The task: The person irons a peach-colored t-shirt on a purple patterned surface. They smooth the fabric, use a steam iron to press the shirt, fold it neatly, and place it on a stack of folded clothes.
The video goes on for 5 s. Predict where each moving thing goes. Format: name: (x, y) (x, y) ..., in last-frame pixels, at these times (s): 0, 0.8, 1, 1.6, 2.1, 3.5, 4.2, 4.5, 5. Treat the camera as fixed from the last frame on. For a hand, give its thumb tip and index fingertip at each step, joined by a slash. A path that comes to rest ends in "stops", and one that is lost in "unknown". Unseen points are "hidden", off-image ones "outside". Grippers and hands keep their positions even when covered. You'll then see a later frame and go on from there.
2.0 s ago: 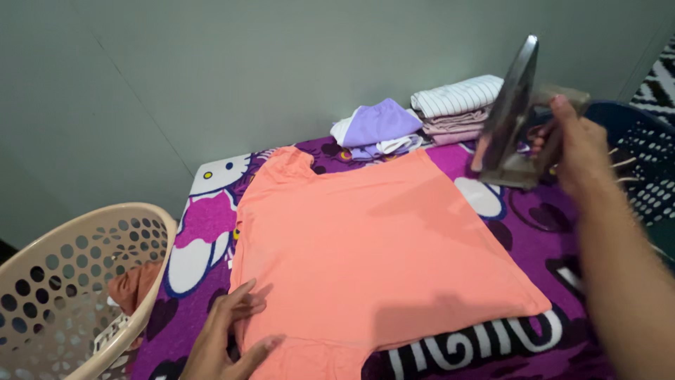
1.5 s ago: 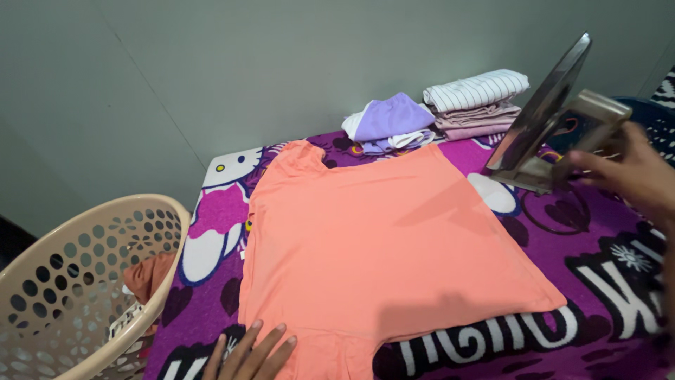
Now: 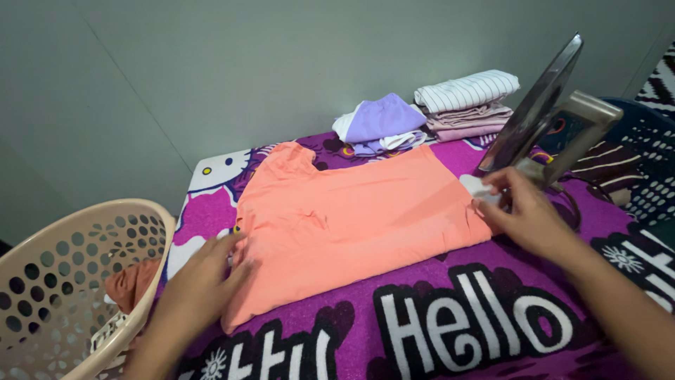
peach t-shirt: (348, 227) (357, 224) (355, 224) (354, 225) (347, 228) (334, 227) stops
metal clothes iron: (548, 125) (548, 125) (548, 125) (548, 125) (548, 125) (548, 125) (479, 139) (404, 248) (431, 237)
left hand: (248, 265)/(238, 237) (338, 265)/(334, 222) (337, 265)/(332, 221) (293, 225)/(281, 201) (255, 215)/(245, 205) (296, 255)/(279, 215) (386, 328)/(366, 294) (368, 315)/(354, 304) (364, 319)/(350, 304)
right hand: (478, 205)/(488, 184) (511, 243)/(518, 244) (504, 236)/(513, 224) (463, 201)/(469, 193) (371, 212)/(375, 207) (374, 167)/(387, 156) (542, 85)/(526, 130) (347, 217)/(378, 221) (384, 208)/(409, 211)

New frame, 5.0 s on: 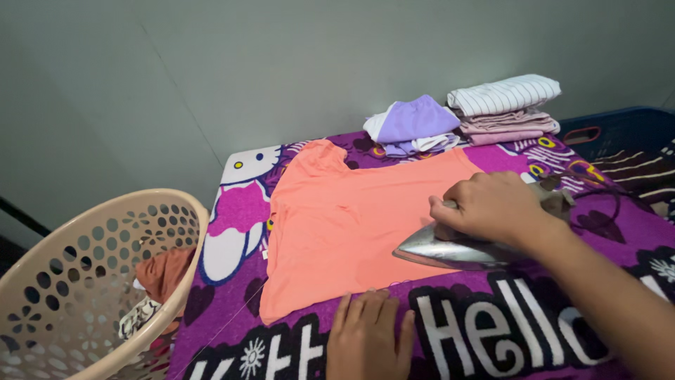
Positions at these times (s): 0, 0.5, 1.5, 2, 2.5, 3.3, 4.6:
metal clothes iron: (477, 237) (432, 249) (360, 274) (354, 275) (395, 253) (382, 221) (420, 230)
left hand: (408, 315)/(393, 300) (413, 317)/(395, 306) (283, 305)/(267, 280) (274, 309)/(265, 294) (274, 318)/(279, 294) (297, 330)/(303, 297) (353, 250)/(350, 239)
right hand: (432, 206)/(455, 210) (384, 224)/(412, 226) (299, 251)/(335, 247) (291, 252)/(316, 246) (336, 225)/(362, 223) (343, 207)/(334, 191) (383, 216)/(369, 198)

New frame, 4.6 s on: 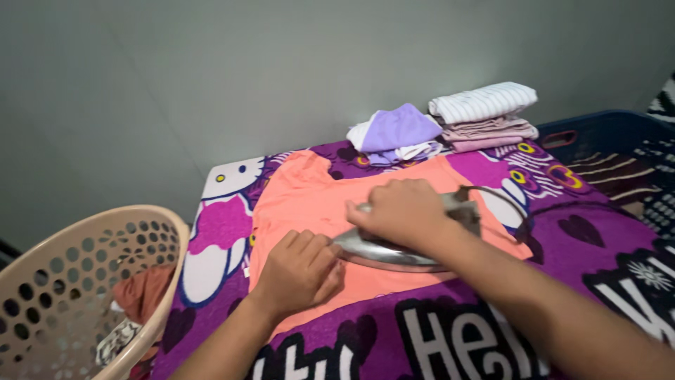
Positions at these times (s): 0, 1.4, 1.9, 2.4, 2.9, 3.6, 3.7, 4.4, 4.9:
peach t-shirt: (353, 227) (353, 227) (353, 227) (382, 233) (371, 234) (374, 249) (373, 248) (347, 259) (372, 257)
metal clothes iron: (406, 241) (497, 181) (552, 130) (561, 129) (551, 125) stops
left hand: (338, 264)/(335, 253) (281, 204)/(272, 196) (276, 202)/(263, 193) (269, 202)/(264, 205) (269, 215)/(264, 208) (252, 262)/(256, 257) (255, 264)/(261, 257) (244, 261)/(260, 251) (282, 228)/(264, 244)
right hand: (369, 227)/(354, 209) (493, 131)/(504, 144) (644, 104)/(604, 115) (639, 103)/(612, 105) (411, 168)/(409, 159) (454, 210)/(451, 190) (398, 201)/(389, 182) (360, 286)/(356, 259) (463, 189)/(466, 185)

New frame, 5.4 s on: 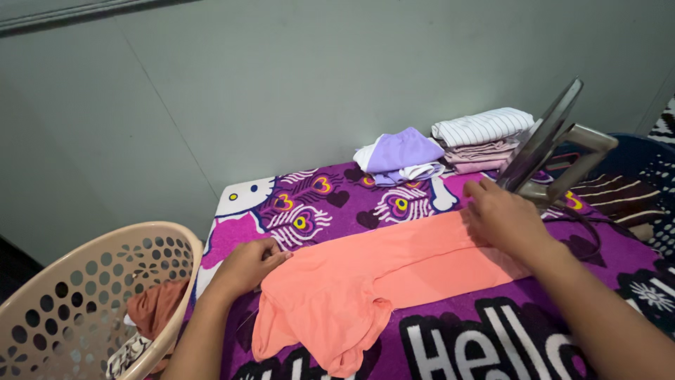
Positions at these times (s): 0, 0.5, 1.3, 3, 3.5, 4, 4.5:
peach t-shirt: (380, 277) (374, 274) (368, 278) (357, 299) stops
metal clothes iron: (552, 151) (552, 151) (552, 151) (552, 151) (510, 163) (412, 251) (426, 241)
left hand: (289, 256)/(271, 266) (286, 259)/(269, 267) (290, 256)/(264, 271) (344, 309)/(328, 247) (316, 247)/(303, 223) (286, 242)/(276, 247) (288, 241)/(278, 246)
right hand: (467, 215)/(470, 200) (378, 331)/(360, 309) (326, 379)/(325, 372) unknown

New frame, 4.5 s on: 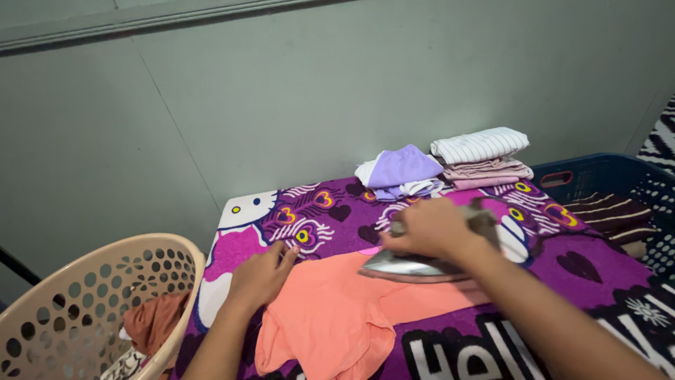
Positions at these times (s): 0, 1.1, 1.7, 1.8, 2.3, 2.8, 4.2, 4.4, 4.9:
metal clothes iron: (430, 253) (366, 269) (350, 278) (333, 281) (376, 268) (332, 279) (479, 250) (449, 256) (365, 289)
left hand: (295, 252)/(285, 257) (294, 258)/(283, 258) (277, 271)/(280, 257) (277, 269)/(280, 257) (277, 273)/(280, 260) (251, 230)/(245, 212) (306, 267)/(284, 232) stops
right hand: (384, 240)/(406, 229) (321, 253)/(345, 242) (298, 264)/(328, 252) (280, 271)/(310, 257) (325, 249)/(354, 244) (285, 259)/(312, 253) (427, 227)/(457, 224) (399, 233)/(426, 227) (317, 272)/(345, 262)

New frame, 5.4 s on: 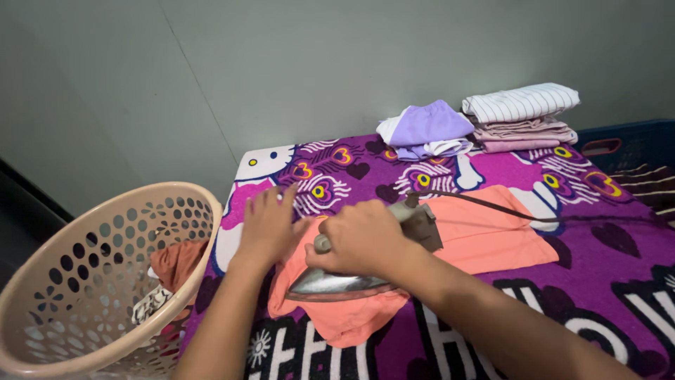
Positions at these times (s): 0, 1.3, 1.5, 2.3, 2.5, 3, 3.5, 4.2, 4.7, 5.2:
peach t-shirt: (401, 259) (387, 286) (383, 282) (385, 276) stops
metal clothes iron: (364, 266) (411, 234) (411, 234) (368, 274) (396, 263) (387, 240) (382, 247) (374, 239) (393, 235) (452, 222)
left hand: (315, 220)/(294, 185) (329, 360)/(337, 344) (342, 366)/(341, 344) (386, 374)/(373, 345) (395, 363)/(380, 333) (393, 304)/(389, 300) (420, 353)/(400, 318) (333, 334)/(318, 293) (329, 336)/(319, 294) (326, 334)/(315, 292)
right hand: (314, 251)/(343, 241) (418, 304)/(405, 297) (397, 280)/(392, 256) (323, 280)/(342, 246) (352, 267)/(369, 238) (341, 243)/(357, 219) (336, 252)/(355, 224) (322, 237)/(347, 210) (346, 233)/(368, 208) (401, 213)/(425, 189)

